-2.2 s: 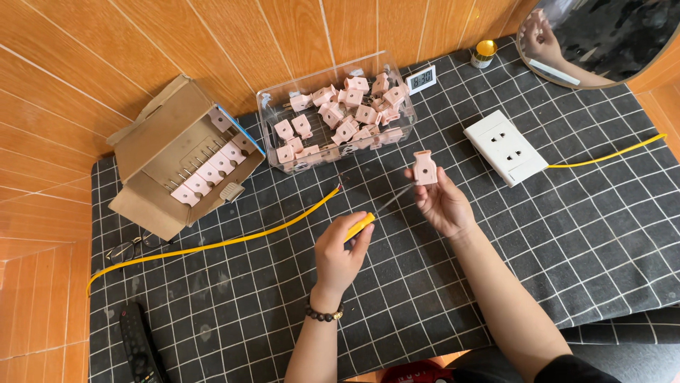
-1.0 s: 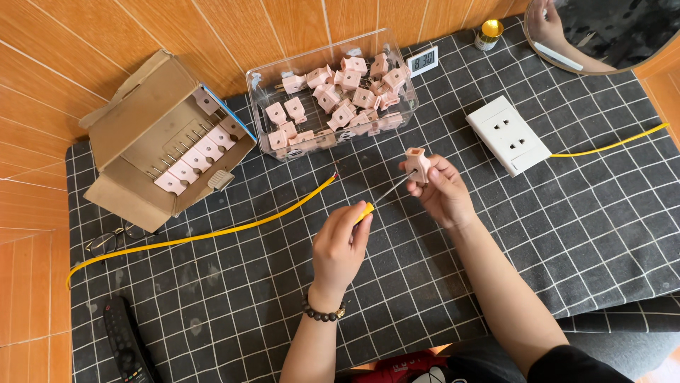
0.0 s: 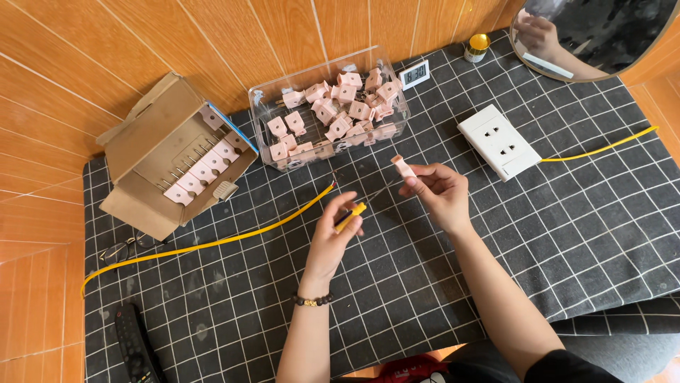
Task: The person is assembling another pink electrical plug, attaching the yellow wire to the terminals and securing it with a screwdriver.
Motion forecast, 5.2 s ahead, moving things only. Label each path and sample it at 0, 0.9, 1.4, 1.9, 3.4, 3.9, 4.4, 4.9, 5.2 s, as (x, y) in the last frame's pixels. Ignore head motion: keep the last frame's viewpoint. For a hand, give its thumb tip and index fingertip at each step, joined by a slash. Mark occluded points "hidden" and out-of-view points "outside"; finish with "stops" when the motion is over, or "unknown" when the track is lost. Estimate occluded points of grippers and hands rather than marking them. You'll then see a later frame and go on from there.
left hand: (359, 217)/(354, 196) (338, 205)/(351, 203) (337, 206)/(349, 205) (333, 202)/(347, 206) (350, 208)/(345, 192) (341, 204)/(346, 200) stops
right hand: (408, 179)/(408, 167) (402, 180)/(403, 168) (400, 183)/(401, 170) stops

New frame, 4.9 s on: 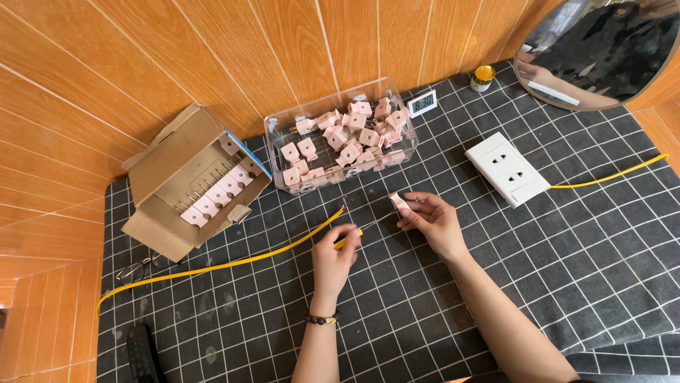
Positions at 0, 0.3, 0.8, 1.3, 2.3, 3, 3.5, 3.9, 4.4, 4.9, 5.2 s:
yellow-handled screwdriver: (357, 233) (359, 235) (358, 233) (357, 232) (348, 231) (348, 230) (357, 261) (374, 263) (350, 257) (338, 257) (330, 257)
pink plug shell half: (399, 203) (401, 205) (412, 199) (444, 187) (446, 186) (425, 197) (409, 205) (386, 235) (392, 230) (377, 205) (410, 206)
pink plug shell half: hidden hidden hidden hidden hidden hidden hidden (381, 235) (358, 226) (342, 224) (350, 228)
small dark screw: hidden hidden hidden (386, 206) (387, 201) (407, 199) stops
left hand: (356, 232)/(357, 230) (352, 230)/(360, 234) (354, 230)/(355, 226) (352, 230)/(355, 226) (342, 232)/(346, 226) (340, 233)/(345, 225) (379, 246)/(382, 243) (391, 254)/(374, 220) (365, 240)/(343, 211) (351, 237)/(328, 213) (353, 239)/(354, 217)
right hand: (401, 211)/(405, 195) (401, 212)/(408, 190) (407, 210)/(423, 180) (438, 198)/(454, 174) (389, 209)/(386, 203) (421, 196)/(430, 177) (408, 215)/(405, 197) (390, 235)/(373, 228) (396, 223)/(382, 220) (373, 216)/(377, 197) (414, 201)/(408, 194)

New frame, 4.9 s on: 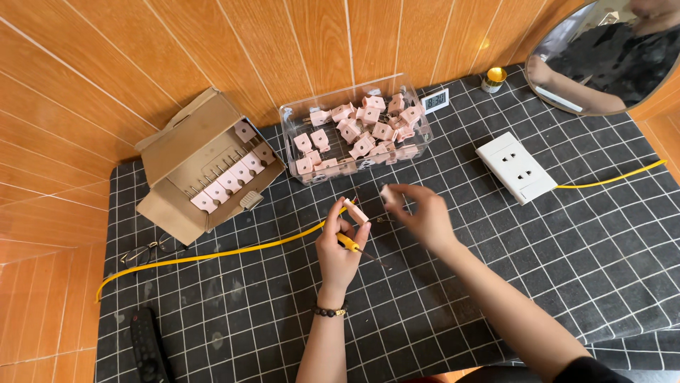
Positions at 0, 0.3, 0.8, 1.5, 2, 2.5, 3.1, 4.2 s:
yellow-handled screwdriver: (351, 244) (342, 244) (360, 242) (366, 244) (336, 235) (340, 234) (350, 237) (376, 239)
pink plug shell half: (389, 196) (421, 198) (466, 188) stops
pink plug shell half: (356, 212) (363, 215) (390, 223) (411, 208) (442, 196) stops
metal plug pin: hidden (400, 212) (400, 212) (400, 212) (400, 212) (416, 214) (404, 225) (414, 222)
left hand: (364, 224)/(342, 200) (366, 227)/(367, 205) (380, 226)/(394, 234) (389, 230)/(403, 228) (358, 220)/(365, 213) (362, 221)/(368, 214) (374, 226)/(377, 219) (397, 236)/(383, 222)
right hand: (385, 207)/(389, 188) (425, 193)/(418, 187) (456, 187)/(469, 171) (419, 222)/(419, 212) (425, 208)/(426, 196) (412, 217)/(414, 211) (406, 234)/(403, 219) (421, 217)/(418, 215)

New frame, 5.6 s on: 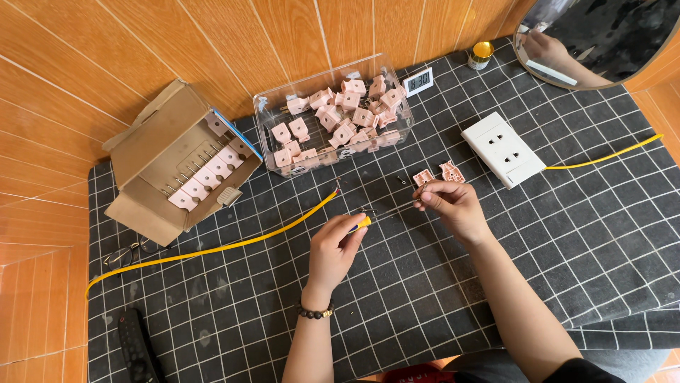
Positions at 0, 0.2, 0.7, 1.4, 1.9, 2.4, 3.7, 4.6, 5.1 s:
yellow-handled screwdriver: (363, 222) (364, 223) (360, 225) (361, 221) (359, 225) (357, 220) (347, 222) (349, 217) (368, 226)
metal plug pin: (364, 210) (364, 210) (364, 210) (364, 210) (364, 210) (364, 210) (364, 210) (380, 221) (384, 222)
left hand: (364, 229)/(366, 215) (363, 229)/(367, 216) (349, 219)/(360, 219) (361, 223)/(363, 216) (350, 217)/(360, 221) (364, 224)/(356, 206) (337, 213)/(349, 218) (361, 222)/(355, 214) (377, 231)/(376, 225)
right hand: (422, 196)/(420, 192) (420, 198)/(420, 195) (412, 201)/(412, 199) (413, 198)/(413, 195) (410, 199)/(408, 197) (410, 198)/(409, 196) (376, 233)/(371, 213) (383, 225)/(379, 217) (382, 230)/(383, 215)

